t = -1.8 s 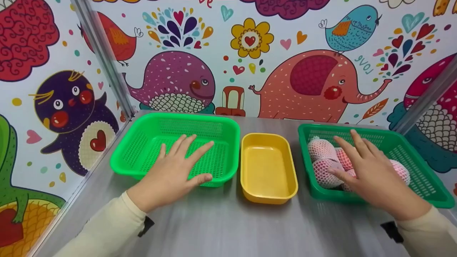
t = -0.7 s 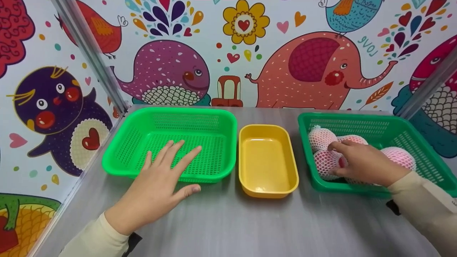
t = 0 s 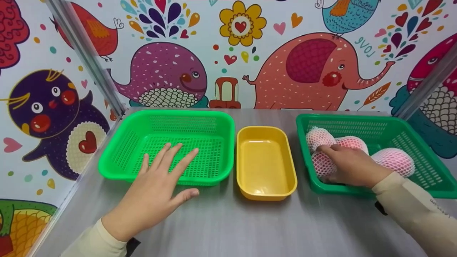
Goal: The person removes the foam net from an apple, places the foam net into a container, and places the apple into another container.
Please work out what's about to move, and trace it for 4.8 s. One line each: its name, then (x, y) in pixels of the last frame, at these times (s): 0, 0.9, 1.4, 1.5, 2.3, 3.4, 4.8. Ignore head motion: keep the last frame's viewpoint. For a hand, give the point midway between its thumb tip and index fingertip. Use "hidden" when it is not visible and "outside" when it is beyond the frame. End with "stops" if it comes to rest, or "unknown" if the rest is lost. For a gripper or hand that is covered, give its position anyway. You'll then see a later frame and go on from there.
red apple: (325, 164) (325, 164) (331, 162) (333, 161) (340, 155) (335, 142) (325, 137)
white foam net: (324, 164) (324, 164) (330, 162) (332, 161) (338, 155) (333, 142) (324, 137)
right hand: (318, 170) (319, 170) (324, 166) (326, 165) (332, 159) (329, 144) (324, 134)

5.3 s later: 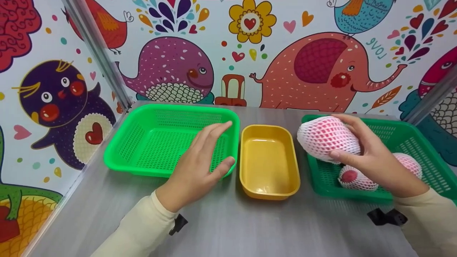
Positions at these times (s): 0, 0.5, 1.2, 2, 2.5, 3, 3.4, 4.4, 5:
red apple: (328, 139) (320, 139) (314, 140) (312, 142) (309, 143) (306, 147) (305, 147) (305, 151) (301, 153)
white foam net: (328, 139) (320, 139) (315, 140) (313, 142) (309, 143) (307, 147) (305, 147) (306, 152) (302, 154)
left hand: (233, 144) (241, 141) (254, 141) (269, 149) (275, 154) (275, 158) (276, 162) (277, 166) (281, 160)
right hand: (330, 136) (323, 137) (317, 139) (315, 141) (311, 143) (306, 146) (305, 147) (307, 150) (303, 152)

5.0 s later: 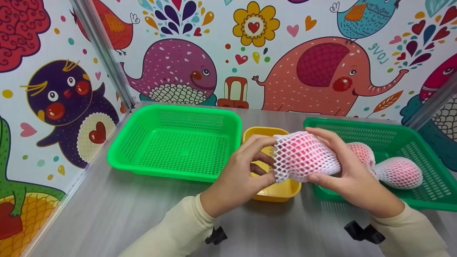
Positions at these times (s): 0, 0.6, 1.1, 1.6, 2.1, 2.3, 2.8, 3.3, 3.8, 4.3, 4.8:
red apple: (303, 155) (293, 159) (289, 160) (278, 154) (273, 152) (266, 144) (252, 136) (239, 124) (218, 117) (195, 116) (185, 116)
white foam net: (304, 156) (295, 161) (291, 162) (286, 153) (285, 151) (287, 146) (305, 135) (302, 130) (302, 124) (291, 125) (278, 135)
left hand: (283, 162) (284, 168) (284, 167) (274, 158) (269, 154) (264, 146) (251, 135) (237, 123) (217, 117) (193, 116) (183, 116)
right hand: (304, 154) (294, 157) (292, 154) (303, 146) (314, 145) (318, 143) (331, 132) (330, 130) (329, 125) (316, 126) (299, 137)

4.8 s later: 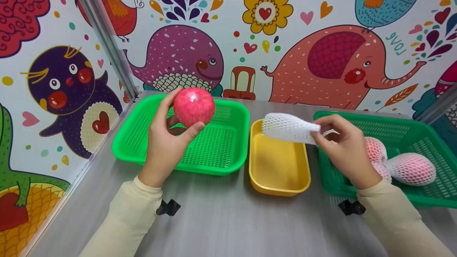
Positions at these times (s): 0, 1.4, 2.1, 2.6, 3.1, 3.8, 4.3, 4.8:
red apple: (194, 107) (174, 117) (161, 121) (156, 135) (149, 143) stops
white foam net: (289, 128) (271, 156) (269, 163) (262, 166) stops
left hand: (192, 108) (175, 118) (165, 121) (161, 135) (159, 144) (160, 142) (167, 126) (188, 130)
right hand: (311, 131) (279, 171) (273, 182) (275, 184) (279, 188) (296, 177) (339, 157) (366, 154)

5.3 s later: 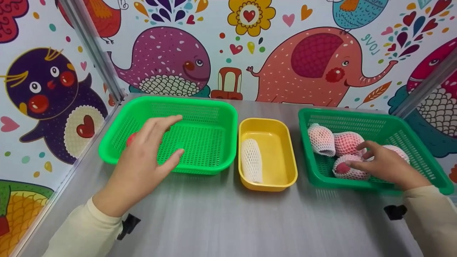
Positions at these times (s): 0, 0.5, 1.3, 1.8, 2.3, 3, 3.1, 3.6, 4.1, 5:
red apple: (351, 167) (352, 167) (358, 139) (330, 137) (298, 146) (286, 144) (287, 144) (292, 148) (292, 154) (269, 144)
white foam net: (353, 167) (353, 167) (358, 137) (331, 135) (299, 143) (287, 141) (287, 141) (293, 142) (294, 146) (274, 143)
left hand: (183, 139) (194, 148) (204, 152) (233, 149) (273, 151) (273, 140) (272, 139) (272, 140) (271, 142) (266, 139)
right hand: (351, 159) (348, 164) (357, 131) (329, 134) (296, 145) (287, 147) (287, 146) (298, 142) (296, 143) (290, 140)

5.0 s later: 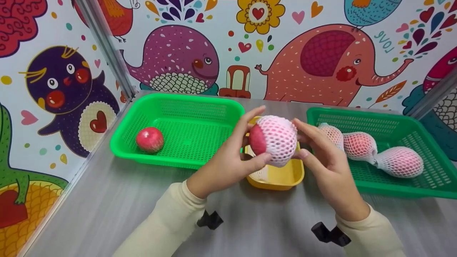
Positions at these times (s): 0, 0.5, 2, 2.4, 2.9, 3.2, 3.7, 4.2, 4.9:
red apple: (272, 140) (273, 149) (221, 134) (215, 131) (209, 127) (198, 119) (177, 122) (178, 133) (183, 142)
white foam net: (278, 140) (282, 149) (285, 142) (279, 154) (277, 160) stops
left hand: (271, 136) (269, 144) (220, 128) (213, 126) (208, 122) (196, 111) (183, 119) (189, 138) (191, 143)
right hand: (295, 138) (298, 137) (291, 148) (276, 167) (273, 173) (273, 171) (280, 166) (287, 164) (313, 154)

